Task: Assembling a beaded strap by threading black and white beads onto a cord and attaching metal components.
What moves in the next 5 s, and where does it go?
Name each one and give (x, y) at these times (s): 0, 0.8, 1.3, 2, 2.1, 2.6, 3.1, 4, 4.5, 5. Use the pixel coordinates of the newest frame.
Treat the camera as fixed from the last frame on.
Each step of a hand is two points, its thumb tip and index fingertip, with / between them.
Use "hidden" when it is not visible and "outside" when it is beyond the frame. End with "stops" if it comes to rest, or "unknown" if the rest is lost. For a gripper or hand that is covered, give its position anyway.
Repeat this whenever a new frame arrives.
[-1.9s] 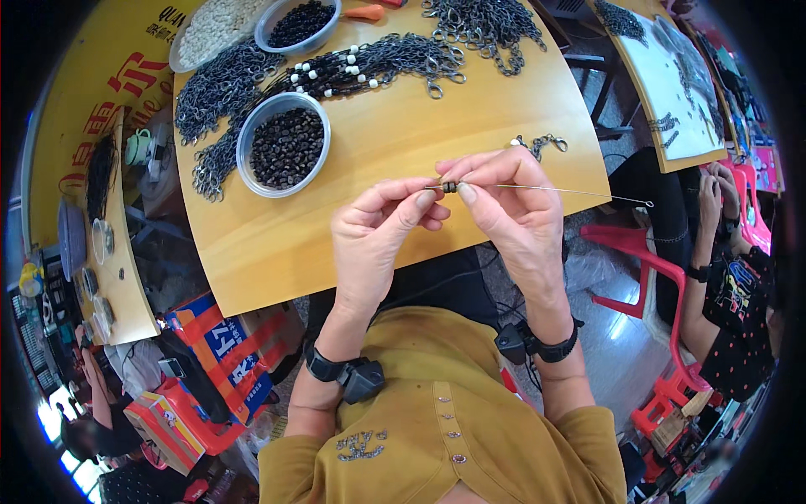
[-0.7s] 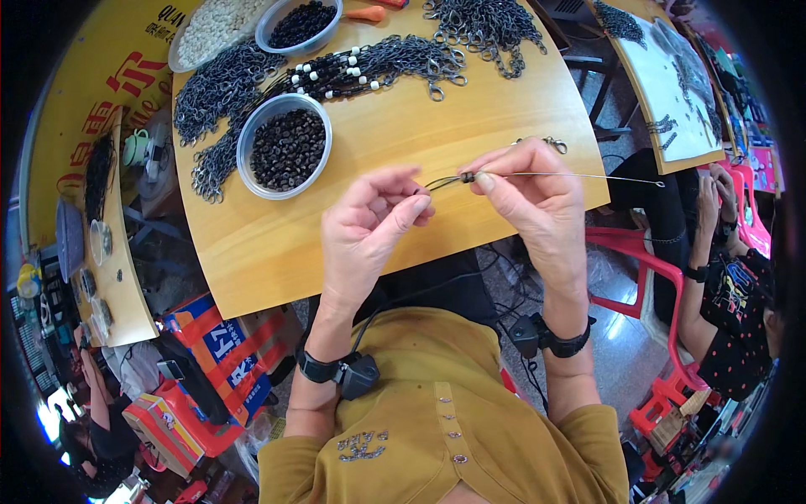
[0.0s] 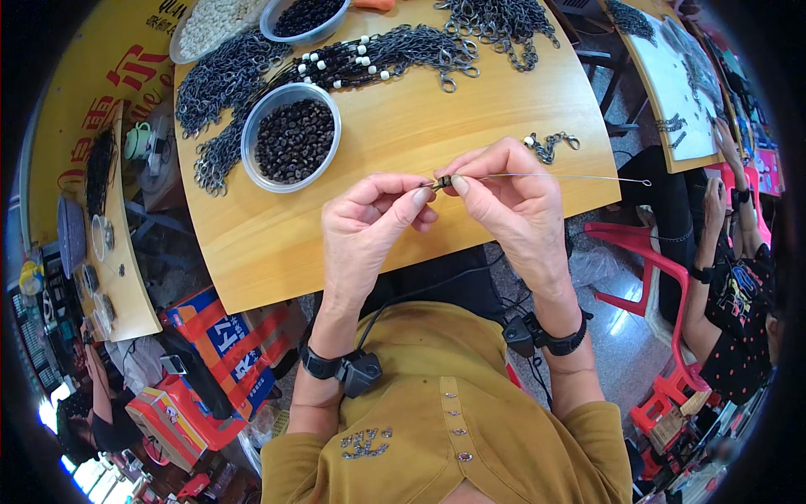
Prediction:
thin wire threading needle: (544, 175) (550, 178) (547, 179) (544, 178) (545, 179) (551, 192) (554, 183) (571, 176) (530, 175) (506, 164)
beaded black cord strap with chain end: (524, 144) (525, 143) (523, 144) (522, 144) (523, 144) (519, 148) (523, 146) (501, 155) (495, 159) (508, 148)
small dark bead: (446, 181) (458, 183) (457, 184) (457, 185) (460, 184) (462, 187) (475, 181) (504, 169) (459, 176) (427, 171)
left hand: (417, 194)/(422, 182) (434, 207)/(434, 173) (435, 204)/(436, 174) (433, 199)/(431, 185) (433, 199)/(433, 186) (439, 199)/(440, 182) (427, 198)/(428, 181) (403, 175)/(413, 170) (362, 205)/(359, 192) (385, 193)/(377, 194)
right hand: (464, 181)/(461, 180) (474, 181)/(473, 181) (474, 183)/(474, 180) (470, 186)/(471, 184) (471, 186)/(473, 184) (473, 189)/(477, 185) (487, 185)/(486, 177) (512, 171)/(512, 166) (468, 177)/(471, 177) (439, 172)/(442, 169)

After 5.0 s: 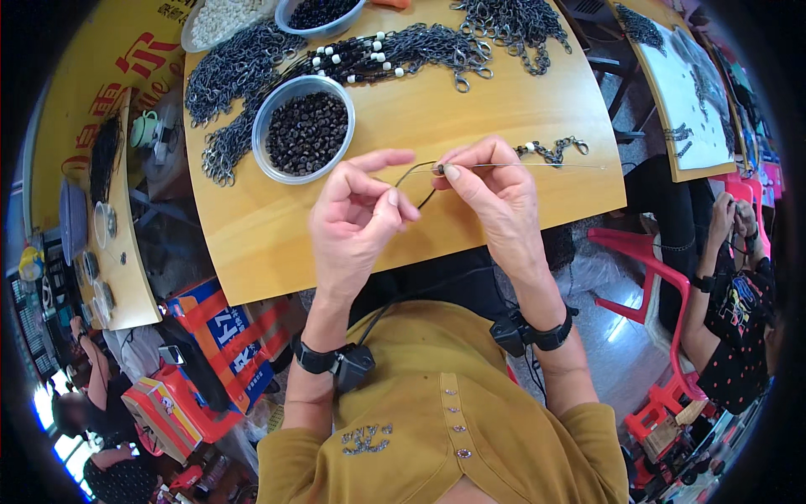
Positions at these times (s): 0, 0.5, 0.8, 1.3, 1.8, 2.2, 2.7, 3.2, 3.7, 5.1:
thin wire threading needle: (516, 165) (557, 175) (551, 171) (551, 168) (554, 159) (553, 166) (551, 175) (558, 171) (489, 143) (276, 154)
beaded black cord strap with chain end: (519, 150) (515, 154) (513, 156) (511, 157) (511, 154) (511, 154) (510, 154) (497, 156) (484, 166) (491, 162)
small dark bead: (438, 169) (472, 172) (461, 170) (457, 171) (467, 170) (440, 183) hidden hidden hidden hidden
left hand: (395, 189)/(388, 189) (408, 179)/(408, 165) (413, 180)/(422, 166) (416, 182)/(420, 172) (419, 195)/(423, 182) (436, 197)/(441, 170) (429, 192)/(433, 173) (427, 192)/(432, 178) (411, 186)/(410, 175) (323, 209)/(311, 211)
right hand: (450, 170)/(453, 167) (487, 173)/(489, 167) (473, 176)/(475, 170) (472, 171)/(474, 169) (482, 171)/(484, 169) (486, 175)/(490, 170) (489, 176)/(488, 175) (495, 173)/(497, 173) (450, 138)/(449, 135) (399, 2)/outside

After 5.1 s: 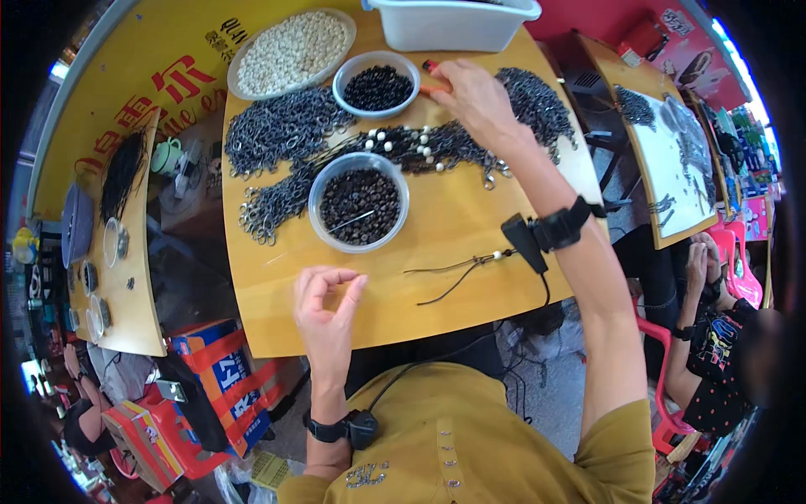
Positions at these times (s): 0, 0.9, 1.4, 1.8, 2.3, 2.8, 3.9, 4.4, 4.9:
small dark bead: hidden (392, 274) (396, 283) (417, 293) (451, 307) (450, 301) hidden (442, 221) (442, 221)
orange-handled awl: (435, 88) (484, 303) (482, 312) (474, 310) (464, 311) (465, 304) (493, 192) (481, 174) (482, 178)
left hand: (357, 279)/(346, 279) (355, 267)/(385, 267) (365, 279)/(388, 275) (398, 299)/(401, 283) (440, 316)/(431, 297) (438, 298)/(428, 301) (441, 237)/(443, 229) (422, 256)/(428, 239) (379, 290)/(381, 276)
right hand: (438, 91)/(442, 77) (467, 304)/(463, 288) (462, 310)/(458, 297) (453, 313)/(462, 291) (464, 299)/(465, 305) (464, 270)/(461, 294) (494, 197)/(503, 191) (471, 200)/(484, 171) (447, 273)/(454, 266)

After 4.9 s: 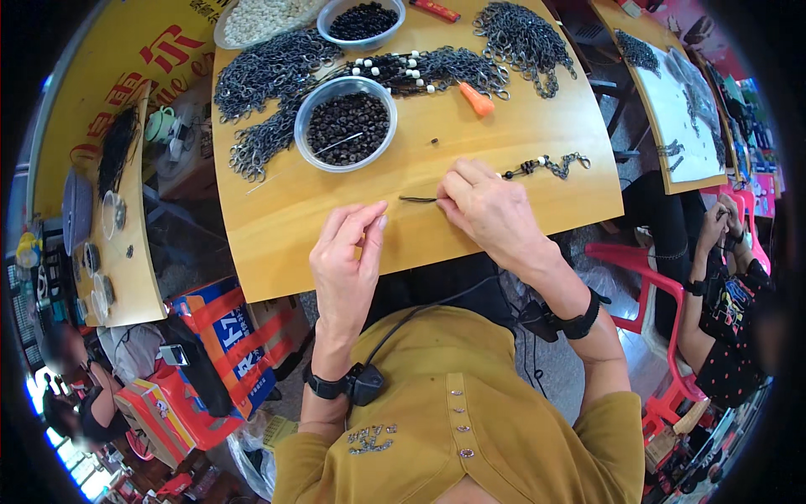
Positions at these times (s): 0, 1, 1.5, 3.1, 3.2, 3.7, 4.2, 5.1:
beaded black cord strap with chain end: (514, 173) (520, 178) (517, 182) (527, 186) (525, 186) (515, 181) stops
short metal chain with clasp: hidden hidden hidden (171, 155) (207, 208) (372, 240) (367, 231) (346, 231)
left hand: (377, 221)/(379, 205) (293, 102)/(297, 95) (300, 96)/(303, 89) (145, 141)/(151, 135) (179, 183)/(185, 177) (364, 243)/(364, 228) (371, 243)/(365, 226) (354, 233)/(350, 216)
right hand: (450, 204)/(457, 196) (459, 206)/(459, 200) (453, 210)/(457, 201) (460, 204)/(464, 195) (450, 212)/(456, 204) (380, 246)/(376, 235) (387, 231)/(382, 227) (375, 226)/(378, 224)

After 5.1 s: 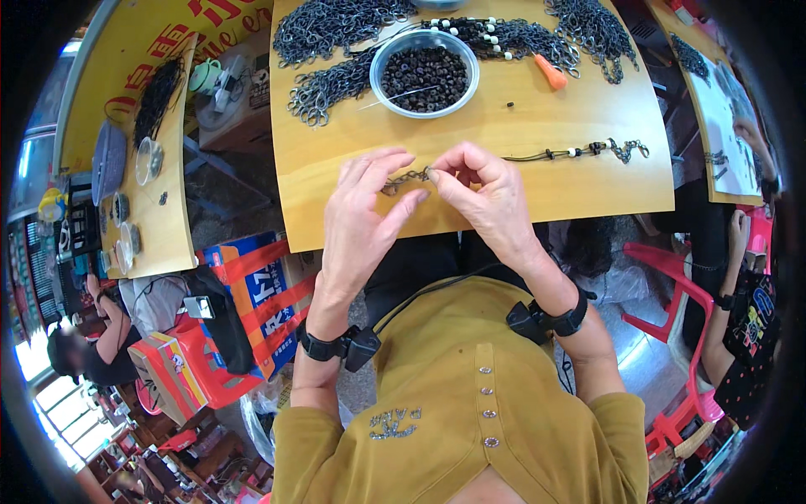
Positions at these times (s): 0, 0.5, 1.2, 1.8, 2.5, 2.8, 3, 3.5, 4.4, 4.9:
short metal chain with clasp: (405, 180) (444, 182) (434, 171) (462, 161) (467, 154) (469, 154) (472, 155) (449, 165) (478, 146) (481, 146)
left hand: (415, 183)/(413, 164) (436, 192)/(445, 186) (429, 179)/(432, 172) (456, 165)/(459, 164) (464, 154)/(468, 155) (464, 153)/(468, 154) (469, 155)/(472, 150) (471, 157)/(472, 150) (470, 143)/(470, 141) (484, 139)/(485, 141)
right hand: (437, 178)/(439, 177) (449, 182)/(451, 181) (505, 169)/(510, 158) (500, 165)/(505, 160) (502, 164)/(510, 159) (501, 161)/(509, 156) (499, 162)/(506, 156) (498, 175)/(507, 163) (514, 176)/(521, 172) (538, 162)/(541, 161)

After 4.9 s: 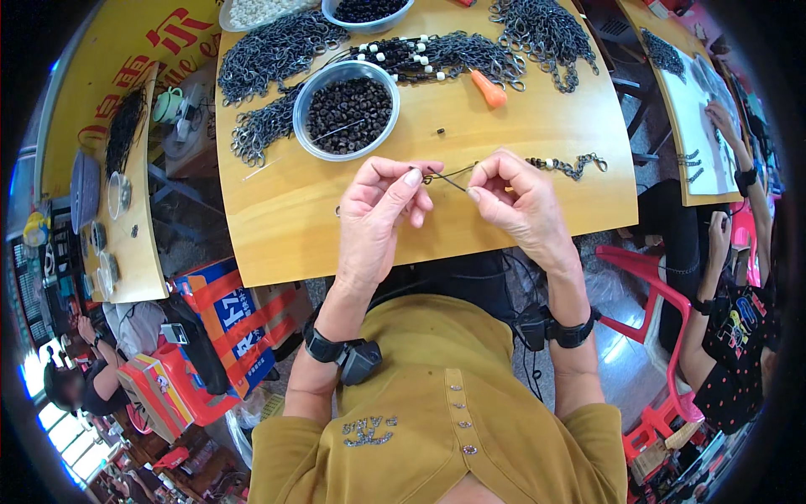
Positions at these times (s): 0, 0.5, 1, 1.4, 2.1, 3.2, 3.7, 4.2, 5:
beaded black cord strap with chain end: (523, 161) (523, 162) (535, 174) (532, 181) (528, 177) (542, 174) (538, 176) stops
short metal chain with clasp: (409, 180) (406, 175) (415, 190) (422, 194) (443, 188) (463, 184) (459, 187) (460, 188) (461, 181)
left hand: (411, 173)/(413, 175) (410, 173)/(412, 172) (451, 177)/(450, 167) (464, 180)/(463, 174) (488, 179)/(489, 174) (505, 183)/(504, 175) (494, 181)/(496, 177) (503, 178)/(501, 165) (487, 180)/(486, 166)
right hand: (472, 191)/(478, 189) (457, 192)/(463, 184) (477, 173)/(475, 159) (485, 174)/(494, 170) (527, 147)/(536, 145) (518, 177)/(530, 174) (512, 178)/(526, 175) (514, 170)/(522, 170) (507, 183)/(499, 186)

